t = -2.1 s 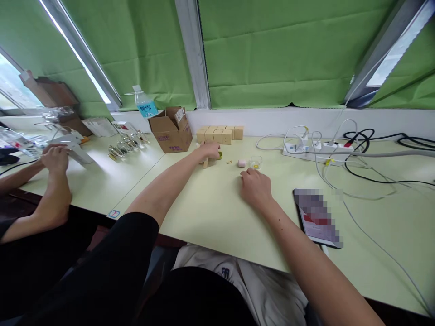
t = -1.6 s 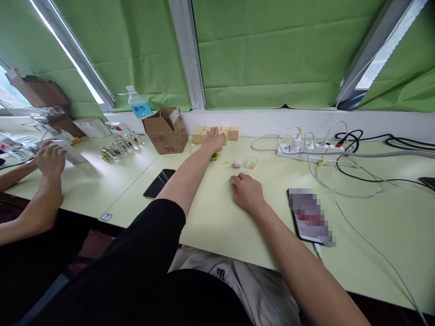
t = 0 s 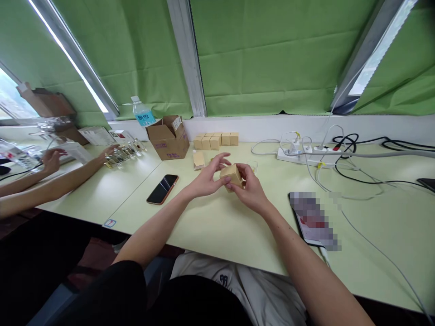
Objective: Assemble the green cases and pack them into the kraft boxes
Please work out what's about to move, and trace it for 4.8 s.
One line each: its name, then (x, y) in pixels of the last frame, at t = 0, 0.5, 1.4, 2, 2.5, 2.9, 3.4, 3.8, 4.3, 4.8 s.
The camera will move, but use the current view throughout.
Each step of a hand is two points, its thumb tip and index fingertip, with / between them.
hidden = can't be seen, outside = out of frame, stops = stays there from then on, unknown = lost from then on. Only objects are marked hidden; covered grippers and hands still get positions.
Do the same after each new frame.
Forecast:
small kraft box: (231, 175) (231, 178) (236, 178) (231, 180) (254, 162) (246, 165) (237, 166) (239, 166) (235, 168) (239, 164)
green case: hidden hidden hidden hidden (226, 181) (228, 192) stops
clear plastic case cover: hidden hidden hidden hidden (224, 188) (229, 198) stops
left hand: (232, 178)/(232, 158) (229, 172)/(226, 165) (222, 170)/(221, 179) (227, 175)/(227, 176) (228, 175)/(223, 176) (231, 180)/(234, 173) (231, 174)/(236, 163) (233, 175)/(236, 163) (231, 186)/(231, 163) (233, 174)/(233, 162)
right hand: (227, 182)/(234, 167) (229, 187)/(230, 168) (232, 185)/(233, 170) (231, 188)/(228, 170) (252, 163)/(257, 161) (255, 161)/(248, 163) (241, 172)/(241, 162) (241, 173)/(242, 162) (234, 180)/(240, 164) (241, 171)/(241, 163)

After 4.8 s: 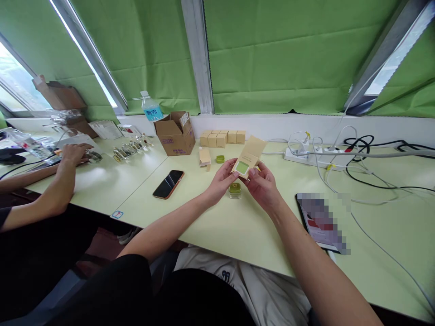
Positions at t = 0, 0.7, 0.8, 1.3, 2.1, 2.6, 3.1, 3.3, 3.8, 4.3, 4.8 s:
small kraft box: (247, 161) (247, 164) (247, 163) (248, 164) (250, 166) (237, 160) (195, 151) (195, 154) (194, 151) (190, 152) (190, 157)
left hand: (240, 171)/(240, 160) (242, 181)/(242, 159) (239, 174)/(242, 160) (229, 171)/(236, 170) (243, 173)/(237, 178) (231, 160)/(224, 170) (193, 148)/(192, 155) (193, 151)/(191, 157) (208, 157)/(205, 149) (209, 159)/(206, 154) (237, 185)/(240, 178)
right hand: (250, 169)/(249, 161) (253, 164)/(250, 160) (251, 165)/(249, 160) (250, 164)/(249, 161) (246, 169)/(251, 164) (246, 165)/(245, 162) (251, 163)/(250, 161) (250, 163)/(250, 161) (258, 163)/(257, 162) (243, 175)/(246, 171) (234, 195)/(236, 185)

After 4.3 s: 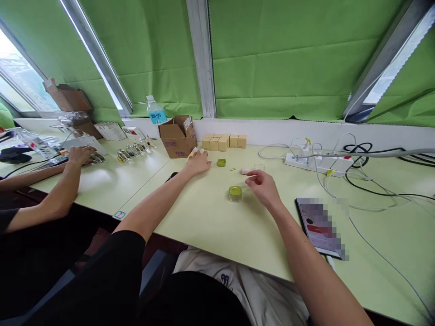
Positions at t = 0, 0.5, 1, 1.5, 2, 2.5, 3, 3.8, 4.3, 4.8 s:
green case: (235, 192) (238, 190) (240, 178) (233, 185) (236, 187) (237, 186) (234, 179) (236, 180) (237, 179) (238, 178)
clear plastic case cover: (235, 198) (237, 196) (242, 185) (257, 178) (259, 173) (261, 170) stops
pale pink rounded insert: hidden hidden hidden hidden hidden hidden (237, 183) (240, 178) (237, 177) (248, 173)
left hand: (211, 162)/(207, 157) (238, 189)/(241, 182) (242, 170)/(242, 172) (238, 177)/(235, 180) (243, 180)/(240, 183) (244, 181)/(241, 183) (237, 172)/(236, 175) (242, 178)/(242, 169) (236, 175)/(241, 174) (244, 184)/(242, 174)
right hand: (243, 179)/(246, 175) (235, 198)/(237, 188) (238, 187)/(241, 178) (255, 184)/(258, 175) (257, 178)/(260, 169) (264, 175)/(265, 165) (237, 191)/(237, 176) (242, 182)/(236, 173) (240, 182)/(234, 173) (248, 175)/(249, 167)

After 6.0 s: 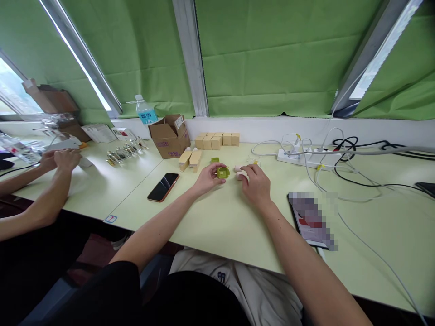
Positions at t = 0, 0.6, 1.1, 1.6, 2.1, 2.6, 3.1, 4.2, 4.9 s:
green case: (222, 173) (227, 179) (226, 179) (214, 169) (214, 169) hidden hidden (211, 169) (211, 169)
left hand: (227, 182)/(226, 168) (233, 189)/(235, 173) (230, 186)/(236, 175) (217, 175)/(217, 165) (218, 174)/(220, 164) (226, 173)/(227, 178) (226, 169)/(227, 174) (217, 149)/(215, 139) (227, 143)/(221, 140)
right hand: (243, 174)/(240, 169) (234, 176)/(229, 180) (234, 177)/(230, 180) (238, 174)/(235, 176) (239, 179)/(235, 181) (244, 174)/(240, 174) (254, 176)/(250, 176) (251, 178)/(251, 180) (238, 182)/(239, 185)

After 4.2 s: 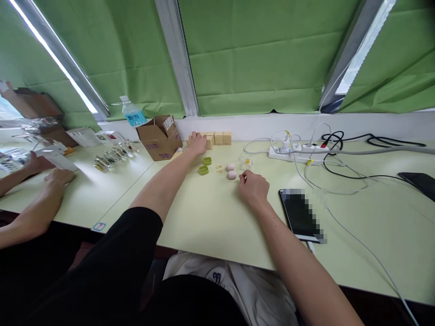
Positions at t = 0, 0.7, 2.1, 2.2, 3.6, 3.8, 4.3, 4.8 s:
small kraft box: (208, 143) (210, 140) (226, 175) (225, 175) (228, 173) (228, 173) (224, 177) (229, 171)
left hand: (209, 149)/(207, 139) (218, 142)/(213, 140) (220, 170)/(221, 159) (220, 172)/(222, 158) (218, 169)/(218, 174) (220, 171)/(223, 168) (221, 174)/(223, 173) (199, 155)/(199, 159)
right hand: (243, 176)/(243, 179) (230, 182)/(232, 185) (227, 178)/(227, 168) (229, 179)/(227, 169) (227, 176)/(232, 165) (227, 177)/(232, 166) (222, 182)/(227, 169) (227, 178)/(232, 164)

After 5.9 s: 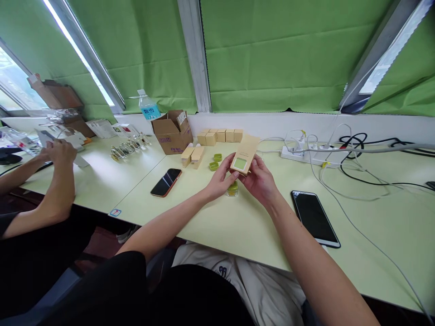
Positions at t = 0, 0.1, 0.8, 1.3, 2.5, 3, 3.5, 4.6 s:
left hand: (240, 173)/(239, 153) (239, 171)/(239, 152) (238, 173)/(237, 153) (238, 175)/(236, 154) (237, 177)/(234, 157) (237, 170)/(234, 157) (235, 177)/(231, 158) (240, 180)/(237, 160)
right hand: (251, 158)/(247, 154) (248, 160)/(248, 152) (243, 167)/(247, 155) (242, 167)/(247, 153) (235, 168)/(243, 154) (242, 163)/(246, 154) (236, 171)/(242, 153) (256, 155)/(250, 153)

